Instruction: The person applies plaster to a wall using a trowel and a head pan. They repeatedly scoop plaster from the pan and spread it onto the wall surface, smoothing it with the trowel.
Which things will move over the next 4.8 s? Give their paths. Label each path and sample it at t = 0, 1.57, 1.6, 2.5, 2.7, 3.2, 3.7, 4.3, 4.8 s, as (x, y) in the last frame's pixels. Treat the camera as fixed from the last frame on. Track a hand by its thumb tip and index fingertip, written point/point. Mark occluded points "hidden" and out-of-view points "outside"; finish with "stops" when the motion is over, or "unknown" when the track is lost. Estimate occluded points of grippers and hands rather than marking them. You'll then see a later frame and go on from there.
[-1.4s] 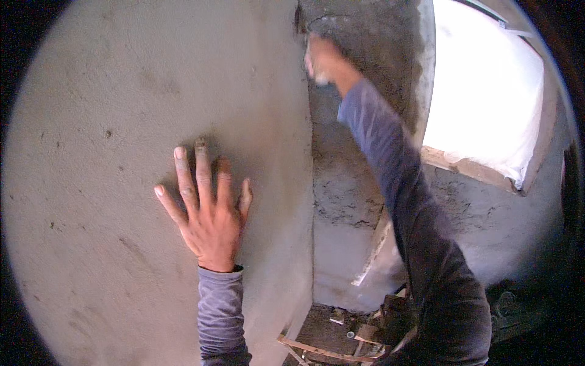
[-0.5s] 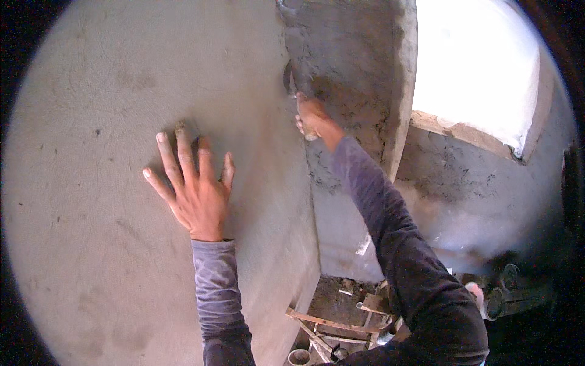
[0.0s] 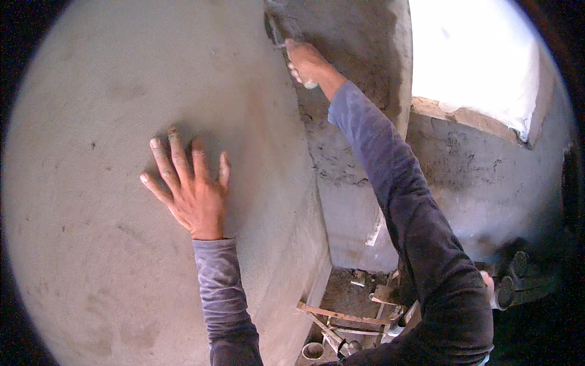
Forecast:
pointed steel trowel with wooden handle: (275, 33) (293, 118) (291, 116) (280, 122) (311, 171) (313, 193) (307, 181) (310, 192) (315, 208)
left hand: (223, 156)/(197, 141) (217, 159)/(192, 143) (217, 159)/(192, 143) (217, 154)/(192, 138) (216, 157)/(191, 140) (217, 153)/(190, 134) (214, 154)/(189, 130) (214, 154)/(188, 132) (206, 156)/(177, 133)
right hand: (287, 44)/(284, 59) (300, 140)/(301, 151) (301, 140)/(300, 152) (294, 154)/(294, 154) (311, 177)/(310, 181) (311, 204)/(309, 201) (307, 207)/(309, 200) (316, 210)/(315, 213) (312, 224)/(313, 223)

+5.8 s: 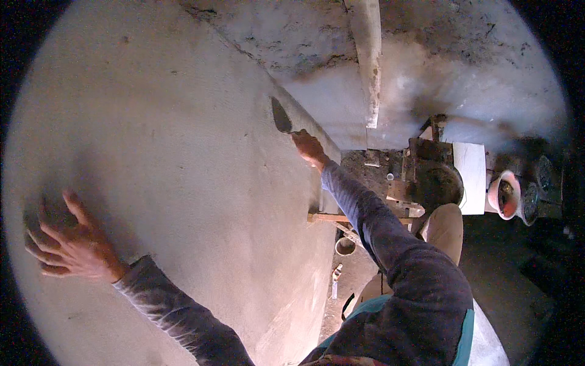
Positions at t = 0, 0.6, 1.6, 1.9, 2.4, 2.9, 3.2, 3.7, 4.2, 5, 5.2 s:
pointed steel trowel with wooden handle: (282, 118) (317, 65) (442, 195) (440, 190) (440, 192) (447, 190) (413, 194) (318, 96) (462, 187) (439, 182) (368, 212)
right hand: (295, 139)/(300, 137) (344, 86)/(337, 76) (447, 215)/(451, 214) (441, 207)/(443, 208) (442, 202)/(444, 202) (447, 216)/(447, 206) (427, 222)/(428, 207) (340, 104)/(333, 108) (472, 208)/(474, 202) (447, 212)/(449, 202) (410, 223)/(404, 206)

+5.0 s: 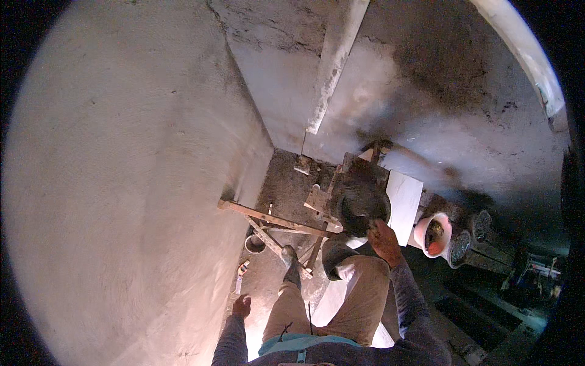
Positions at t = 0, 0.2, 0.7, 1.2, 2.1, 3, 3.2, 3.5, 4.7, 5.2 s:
pointed steel trowel with wooden handle: (366, 202) (276, 212) (359, 112) (367, 218) (373, 206) (325, 99) (337, 89) (337, 41) (310, 84) (338, 83)
left hand: (251, 298)/(248, 294) (254, 282)/(252, 277) (262, 309)/(261, 307) (249, 285)/(248, 281) (254, 286)/(254, 283) (269, 300)/(270, 298) (260, 294)/(263, 290) (260, 293)/(261, 289) (265, 297)/(266, 295) (257, 292)/(259, 289)
right hand: (367, 235)/(372, 226) (322, 236)/(319, 216) (385, 134)/(376, 136) (379, 228)/(379, 229) (377, 236)/(383, 230) (362, 125)/(366, 122) (357, 115)/(359, 105) (366, 66)/(368, 57) (341, 111)/(344, 98) (367, 106)/(367, 112)

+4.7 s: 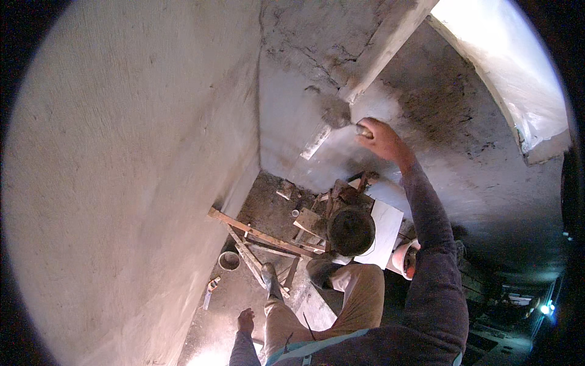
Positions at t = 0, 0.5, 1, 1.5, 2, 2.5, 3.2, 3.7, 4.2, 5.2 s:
pointed steel trowel with wooden handle: (334, 111) (358, 114) (372, 91) (371, 125) (346, 237) (361, 235) (366, 64) (348, 91) (344, 77) (388, 179)
left hand: (250, 308)/(250, 306) (243, 302)/(244, 299) (247, 304)/(248, 301) (245, 302)/(246, 298) (242, 311)/(242, 309) (241, 293)/(241, 291) (247, 307)/(248, 304) (244, 311)/(246, 308) (251, 312)/(249, 307) (248, 307)/(246, 304)
right hand: (356, 137)/(358, 127) (379, 135)/(376, 140) (374, 120)/(380, 114) (367, 155)/(373, 149) (355, 245)/(356, 245) (368, 259)/(370, 260) (394, 89)/(388, 96) (357, 116)/(363, 110) (357, 109)/(361, 105) (394, 207)/(399, 199)

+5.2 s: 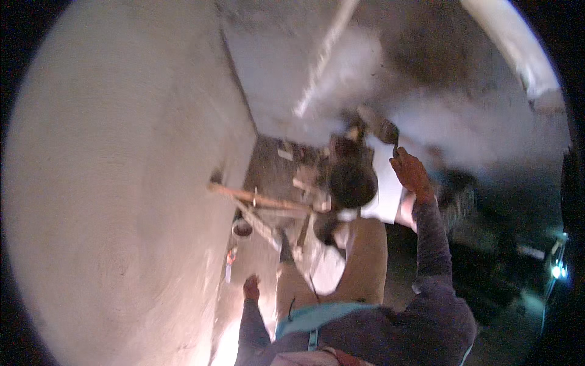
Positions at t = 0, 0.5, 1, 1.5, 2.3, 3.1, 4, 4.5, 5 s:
pointed steel trowel with wooden handle: (382, 128) (346, 192) (360, 192) (346, 133) (308, 31) (325, 40) (351, 192) (359, 193) (364, 193)
left hand: (259, 276)/(256, 273) (246, 277)/(246, 274) (253, 263)/(254, 261) (254, 267)/(253, 263) (258, 284)/(255, 278) (258, 277)/(259, 274) (250, 271)/(250, 268) (251, 270)/(251, 268) (256, 268)/(254, 266)
right hand: (391, 158)/(397, 149) (353, 202)/(354, 206) (371, 216)/(372, 212) (347, 83)/(340, 90) (318, 66)/(324, 59) (343, 69)/(348, 62) (359, 198)/(361, 196) (364, 210)/(366, 211) (378, 219)/(378, 214)

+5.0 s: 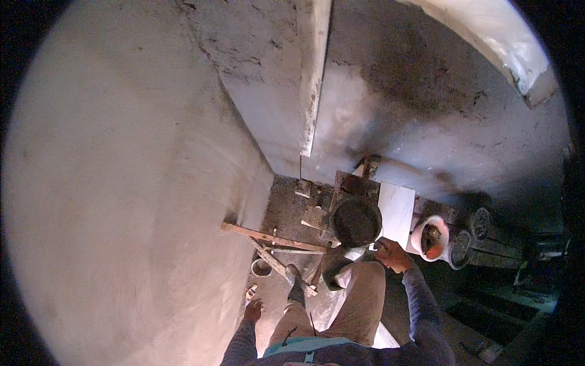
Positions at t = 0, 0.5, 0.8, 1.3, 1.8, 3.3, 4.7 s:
pointed steel trowel with wooden handle: (360, 229) (292, 124) (302, 46) (325, 22) (299, 45) (372, 223) (289, 216)
left hand: (263, 302)/(262, 300) (263, 297)/(264, 292) (281, 320)/(280, 315) (257, 305)/(260, 300) (270, 311)/(270, 307) (262, 298)/(263, 297) (265, 296)/(267, 293)
right hand: (375, 253)/(376, 249) (342, 109)/(332, 109) (355, 63)/(361, 75) (351, 57)/(356, 50) (309, 80)/(320, 77) (371, 237)/(373, 237) (345, 210)/(339, 204)

